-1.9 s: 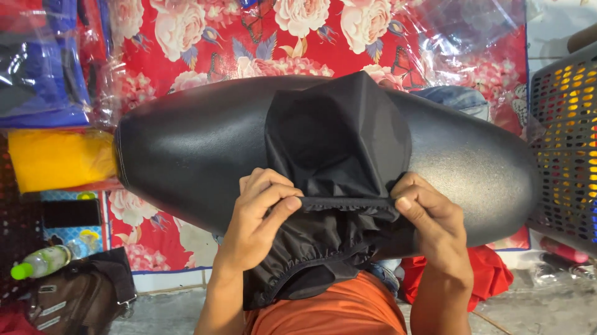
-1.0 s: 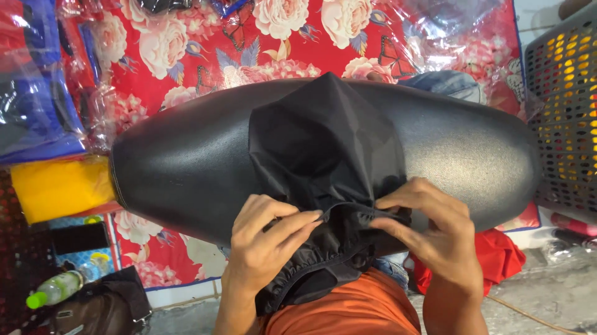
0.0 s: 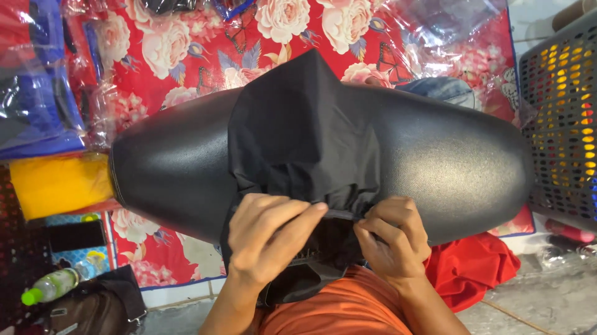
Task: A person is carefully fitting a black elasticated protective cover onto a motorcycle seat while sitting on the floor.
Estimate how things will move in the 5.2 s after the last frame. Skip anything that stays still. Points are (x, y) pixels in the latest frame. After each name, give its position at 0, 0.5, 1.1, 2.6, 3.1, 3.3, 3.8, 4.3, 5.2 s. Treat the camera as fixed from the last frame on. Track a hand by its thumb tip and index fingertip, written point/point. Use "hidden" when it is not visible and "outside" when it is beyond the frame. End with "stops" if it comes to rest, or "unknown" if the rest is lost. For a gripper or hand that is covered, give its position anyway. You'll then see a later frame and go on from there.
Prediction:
black elasticated seat cover: (303, 167) (326, 172) (315, 168) (294, 178) (295, 174) (295, 171) (295, 163) (277, 166) (284, 166)
left hand: (315, 203)/(322, 206) (298, 208)/(297, 219) (260, 204)/(260, 212) (266, 207)/(267, 207) (247, 201)/(255, 206) (283, 209)/(286, 212) (295, 186)/(302, 195) (258, 194)/(260, 213) (297, 197)/(306, 208)
right hand: (358, 214)/(366, 223) (412, 182)/(423, 197) (399, 176)/(413, 184) (354, 204)/(350, 200) (350, 204)/(349, 199) (357, 204)/(359, 205) (353, 212)/(354, 203) (374, 205)/(371, 206) (371, 202)/(351, 197)

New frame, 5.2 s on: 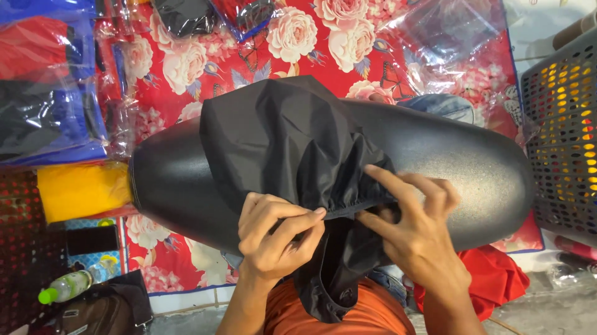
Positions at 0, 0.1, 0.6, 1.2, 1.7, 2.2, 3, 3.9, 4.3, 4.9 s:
black elasticated seat cover: (298, 177) (304, 177) (308, 183) (298, 184) (295, 185) (314, 185) (312, 200) (303, 194) (297, 194) (292, 192)
left hand: (311, 206)/(320, 216) (313, 207)/(322, 214) (326, 201)/(324, 198) (313, 204)/(307, 205) (307, 197)/(309, 203) (297, 213)/(308, 216) (317, 241)/(324, 257) (273, 235)/(280, 248) (307, 244)/(311, 249) (292, 241)/(291, 243)
right hand: (381, 213)/(362, 208) (370, 221)/(359, 215) (391, 257)/(367, 195) (390, 201)/(374, 198) (388, 203)/(368, 180) (385, 236)/(392, 239) (388, 237)/(397, 248) (430, 208)/(439, 216) (399, 227)/(408, 225) (391, 225)/(392, 239)

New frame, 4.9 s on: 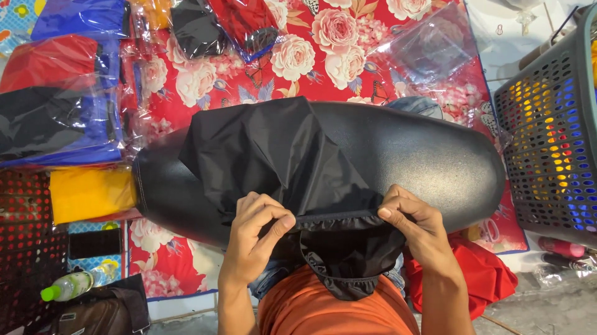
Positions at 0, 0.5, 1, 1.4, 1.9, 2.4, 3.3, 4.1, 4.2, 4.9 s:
black elasticated seat cover: (294, 181) (290, 179) (283, 176) (286, 174) (284, 179) (283, 175) (289, 179) (280, 172) (278, 172) (295, 174)
left hand: (295, 222)/(293, 225) (288, 216)/(303, 221) (327, 214)/(330, 221) (303, 212)/(306, 222) (283, 208)/(283, 220) (318, 215)/(318, 207) (298, 210)/(308, 207) (340, 215)/(346, 217) (329, 206)/(331, 214) (292, 208)/(291, 218)
right hand: (380, 212)/(382, 225) (379, 213)/(386, 223) (367, 221)/(378, 218) (407, 208)/(422, 222) (439, 202)/(441, 205) (381, 217)/(385, 195) (375, 216)/(377, 212) (374, 224)/(378, 225) (377, 219)/(381, 214) (431, 200)/(440, 226)

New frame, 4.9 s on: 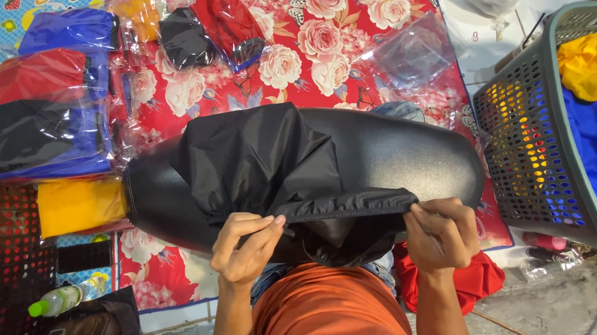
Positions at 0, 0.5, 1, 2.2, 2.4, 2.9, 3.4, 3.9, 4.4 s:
black elasticated seat cover: (280, 179) (281, 181) (279, 182) (272, 183) (273, 184) (264, 176) (267, 177) (272, 176) (268, 174)
left hand: (277, 212)/(277, 222) (280, 216)/(281, 219) (288, 212)/(289, 216) (294, 244)/(291, 250) (321, 260)/(297, 259) (295, 210)/(297, 217) (275, 220)/(274, 228) (271, 219)/(267, 231) (295, 215)/(292, 213)
right hand: (413, 199)/(422, 224) (399, 206)/(408, 215) (387, 208)/(388, 219) (387, 201)/(405, 221) (387, 202)/(407, 219) (379, 199)/(384, 203) (424, 193)/(429, 207) (425, 196)/(431, 208) (367, 208)/(370, 206)

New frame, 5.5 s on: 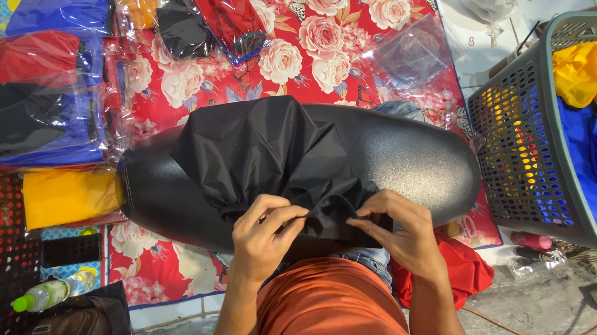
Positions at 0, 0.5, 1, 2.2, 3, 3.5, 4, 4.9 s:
black elasticated seat cover: (272, 167) (275, 167) (272, 169) (283, 164) (281, 164) (279, 161) (283, 160) (293, 158)
left hand: (299, 215)/(301, 213) (323, 225)/(315, 223) (327, 210)/(338, 214) (280, 204)/(284, 210) (282, 194)/(290, 206) (316, 224)/(310, 215) (302, 219)/(302, 203) (301, 209)/(314, 212)
right hand: (357, 227)/(364, 216) (380, 208)/(401, 224) (370, 211)/(387, 227) (393, 193)/(400, 195) (390, 187)/(384, 205) (357, 223)/(363, 209) (375, 220)/(375, 216) (381, 216)/(386, 225)

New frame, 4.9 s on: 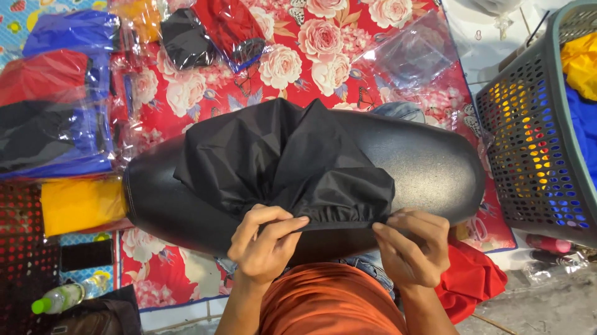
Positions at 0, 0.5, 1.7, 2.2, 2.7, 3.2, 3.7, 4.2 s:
left hand: (294, 216)/(303, 218) (303, 227)/(310, 233) (288, 210)/(289, 220) (279, 210)/(280, 215) (267, 227)/(274, 234) (297, 222)/(306, 226) (330, 215)/(344, 210) (254, 212)/(248, 221)
right hand: (375, 221)/(379, 230) (367, 222)/(371, 226) (368, 214)/(370, 229) (365, 221)/(365, 227) (348, 220)/(354, 225) (346, 223)/(353, 229) (359, 213)/(365, 222) (362, 214)/(384, 224)

